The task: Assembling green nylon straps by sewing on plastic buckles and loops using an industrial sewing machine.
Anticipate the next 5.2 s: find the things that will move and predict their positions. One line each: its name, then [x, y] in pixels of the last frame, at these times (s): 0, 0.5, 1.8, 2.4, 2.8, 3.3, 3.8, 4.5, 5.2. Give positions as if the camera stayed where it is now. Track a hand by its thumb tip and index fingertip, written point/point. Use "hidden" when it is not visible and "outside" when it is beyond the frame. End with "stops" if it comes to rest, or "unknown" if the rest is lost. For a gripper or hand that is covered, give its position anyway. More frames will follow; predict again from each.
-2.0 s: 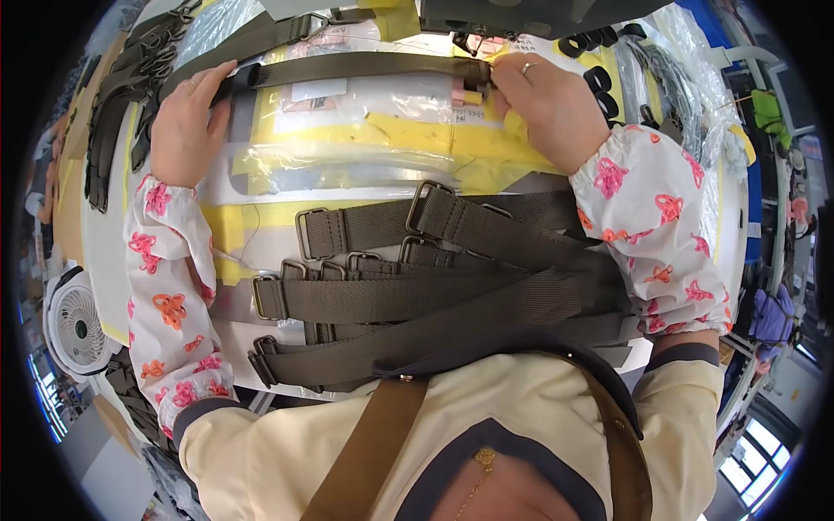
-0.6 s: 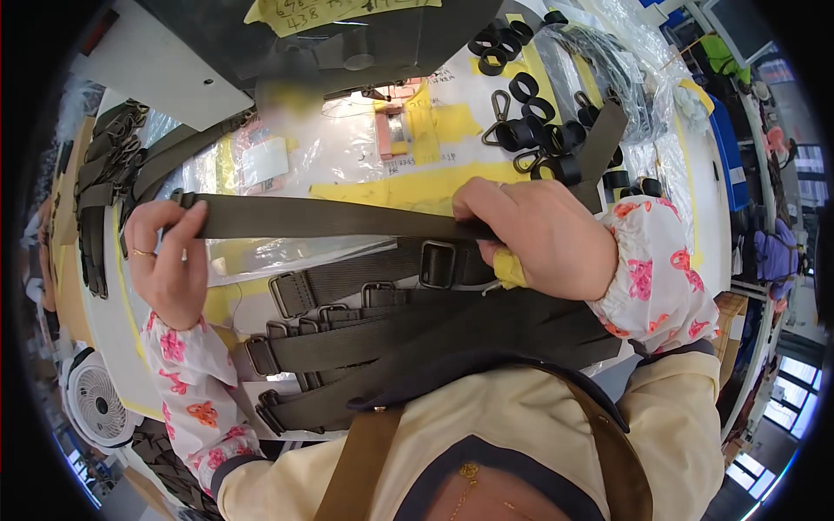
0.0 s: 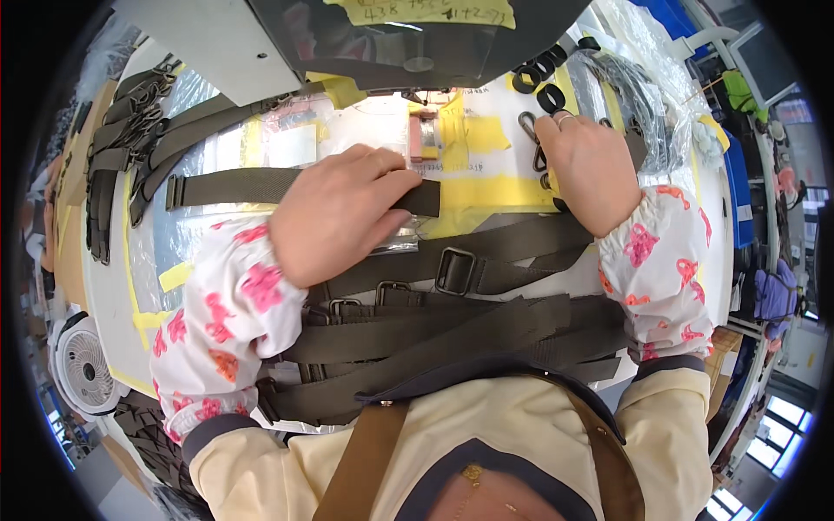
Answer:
green nylon strap: [287, 186] [289, 187] [303, 185] [298, 187] [308, 189] [351, 184] [309, 193] stops
black loop: hidden [469, 146] [461, 160] [458, 168] [390, 165] [295, 169] [208, 182] [207, 198] [205, 199]
metal snap hook: [532, 135] [532, 135] [532, 135] [532, 135] [532, 135] [532, 135] [534, 134] [502, 143] [460, 173]
left hand: [385, 210]/[406, 174] [421, 170]/[426, 162] [421, 192]/[431, 176] [417, 189]/[424, 176] [454, 203]/[456, 147] [213, 192]/[215, 159] [448, 191]/[430, 186] [435, 155]/[431, 155] [427, 149]/[430, 144]
right hand: [556, 146]/[554, 140] [489, 157]/[472, 134] [474, 151]/[447, 142] [466, 161]/[445, 143] [449, 199]/[433, 179] [491, 212]/[471, 183] [528, 157]/[555, 136] [497, 162]/[501, 141] [449, 184]/[463, 160]

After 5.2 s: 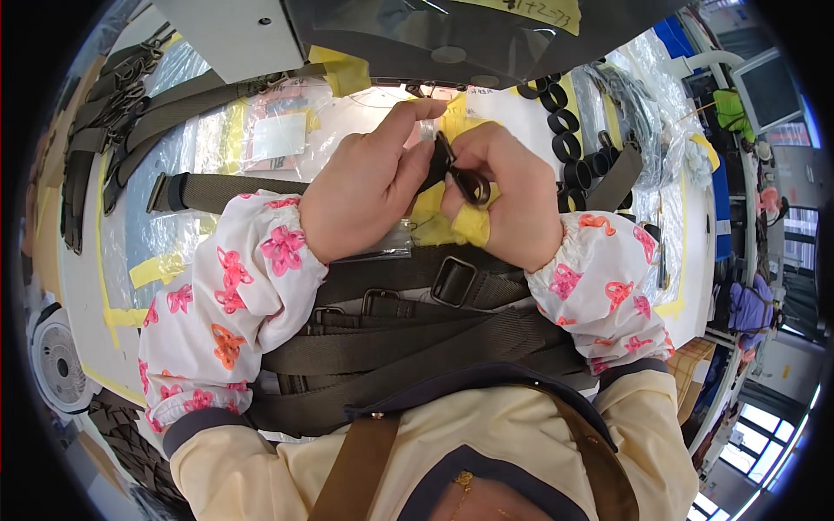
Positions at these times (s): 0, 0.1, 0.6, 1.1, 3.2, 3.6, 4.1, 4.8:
green nylon strap: [287, 190] [289, 189] [296, 189] [283, 195] [362, 109] [331, 114] [306, 132] [278, 133]
black loop: [177, 191] [175, 194] [212, 191] [221, 192] [247, 148] [213, 166] [198, 166] [199, 149]
metal snap hook: [463, 178] [445, 212] [478, 211] hidden hidden hidden hidden hidden
left hand: [425, 148]/[427, 143] [428, 135]/[434, 127] [444, 189]/[447, 156] [425, 178]/[439, 145] [395, 147]/[421, 129] [402, 162]/[413, 140] [400, 180]/[418, 154] [388, 155]/[416, 136]
right hand: [445, 188]/[463, 164] [434, 201]/[449, 179] [465, 138]/[445, 169] [455, 152]/[446, 190] [443, 138]/[459, 105] [445, 142]/[441, 109] [465, 155]/[438, 128] [464, 160]/[444, 137]

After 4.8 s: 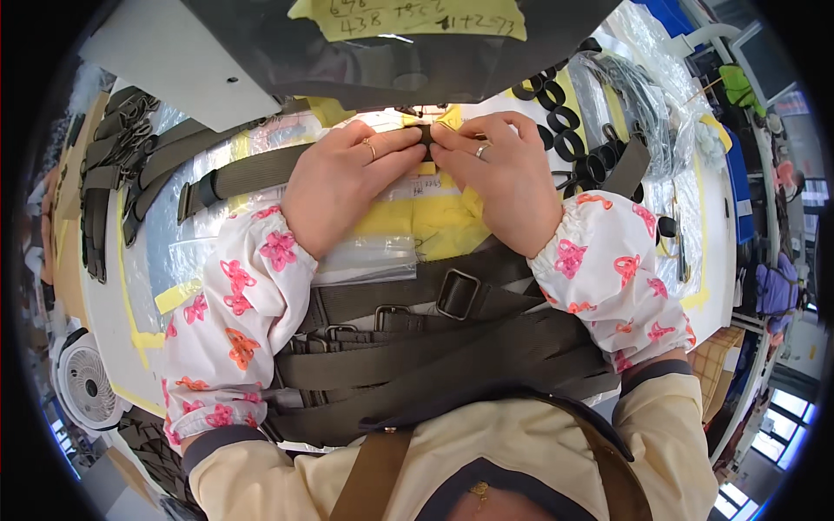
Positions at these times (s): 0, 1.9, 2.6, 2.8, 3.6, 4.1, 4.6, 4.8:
green nylon strap: [280, 165] [278, 141] [260, 139] [272, 146] [272, 141] [271, 130] [306, 138] [306, 147]
black loop: [207, 189] [209, 161] [208, 151] [204, 168] [204, 161] [208, 153] [206, 165] [199, 173]
left hand: [390, 175]/[415, 154] [374, 139]/[394, 122] [376, 137]/[398, 117] [376, 161]/[396, 147] [379, 151]/[392, 146] [380, 137]/[408, 120] [205, 183]/[209, 141] [189, 191]/[199, 153]
right hand: [465, 172]/[443, 152] [484, 152]/[445, 129] [467, 156]/[440, 123] [463, 177]/[438, 142] [476, 158]/[443, 143] [473, 146]/[442, 126] [465, 144]/[449, 132] [475, 153]/[460, 140]

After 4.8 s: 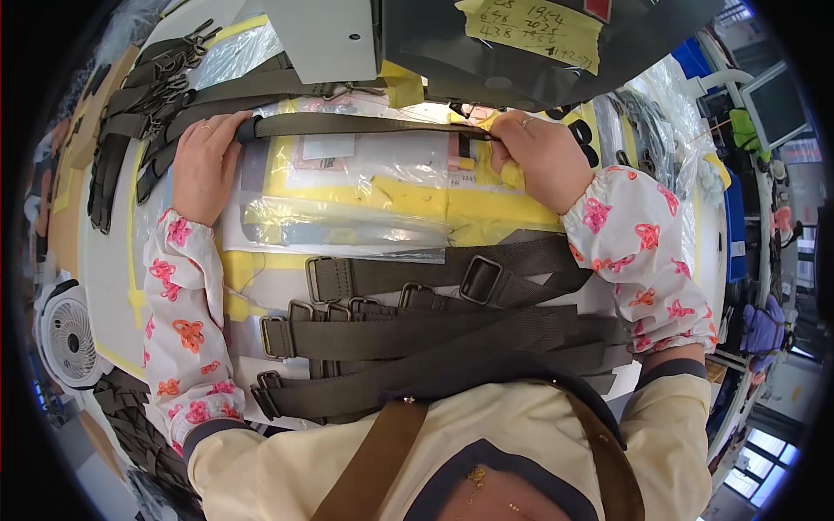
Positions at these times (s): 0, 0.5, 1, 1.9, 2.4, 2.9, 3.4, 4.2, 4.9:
green nylon strap: [358, 124] [236, 112] [238, 104] stops
green nylon strap: [547, 290] [547, 290] [511, 281] [358, 170] [348, 170] [339, 171] [314, 169] [368, 179] [364, 171]
black loop: [246, 128] [164, 127] hidden hidden hidden hidden hidden hidden hidden
black loop: hidden hidden hidden hidden [582, 125] [505, 170] [435, 190] [269, 145] [252, 152]
left hand: [224, 147]/[243, 111] [144, 141]/[156, 107] [464, 296]/[497, 258] [451, 197]/[480, 147] [461, 190]/[477, 165] [458, 185]/[470, 175] [434, 207]/[423, 183] [456, 233]/[461, 215] [474, 215]/[463, 183]
right hand: [506, 159]/[496, 144] [357, 171]/[351, 155] [522, 303]/[535, 281] [518, 152]/[523, 140] [567, 137]/[575, 110] [511, 168]/[500, 150] [503, 195]/[505, 187] [577, 159]/[586, 155] [631, 146]/[634, 130]

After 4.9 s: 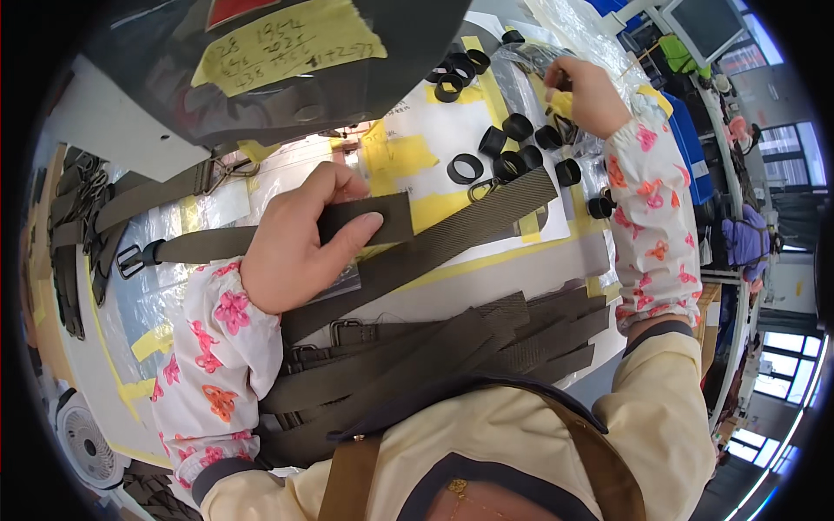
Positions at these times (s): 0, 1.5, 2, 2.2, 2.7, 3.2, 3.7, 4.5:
green nylon strap: [241, 241] [231, 248] [246, 262] [230, 261] [334, 273] [289, 199] [268, 166] [257, 189]
black loop: [152, 253] [177, 245] [183, 271] [181, 273] [181, 274] [184, 256] [186, 240] [173, 249]
metal snap hook: hidden [372, 224] [372, 222] [372, 221] [364, 222] [425, 218] [390, 160] hidden
left hand: [375, 236]/[354, 208] [346, 201]/[348, 193] [361, 234]/[357, 188] [362, 218]/[347, 198] [349, 206]/[350, 208] [332, 198]/[332, 175] [324, 195]/[352, 167] [335, 198]/[345, 175]
right hand: [545, 101]/[545, 84] [359, 202]/[360, 233] [374, 173]/[367, 211] [369, 184]/[363, 214] [367, 194]/[376, 195] [380, 148]/[356, 172] [364, 177]/[370, 129] [384, 166]/[359, 141]

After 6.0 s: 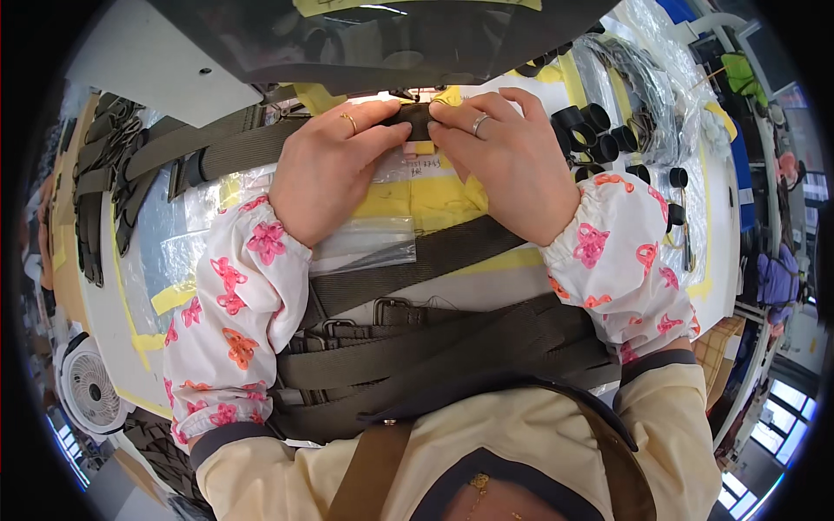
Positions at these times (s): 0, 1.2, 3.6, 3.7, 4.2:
green nylon strap: [267, 143] [258, 125] [323, 100] [286, 120] [255, 146]
black loop: [194, 168] [195, 151] [199, 146] hidden hidden
left hand: [379, 147]/[401, 125] [366, 121]/[390, 106] [294, 138]/[310, 101] [239, 168]/[242, 131] [137, 180]/[150, 143]
right hand: [473, 156]/[445, 131] [485, 131]/[443, 106] [476, 120]/[455, 99] [471, 126]/[454, 111] [395, 159]/[382, 150]

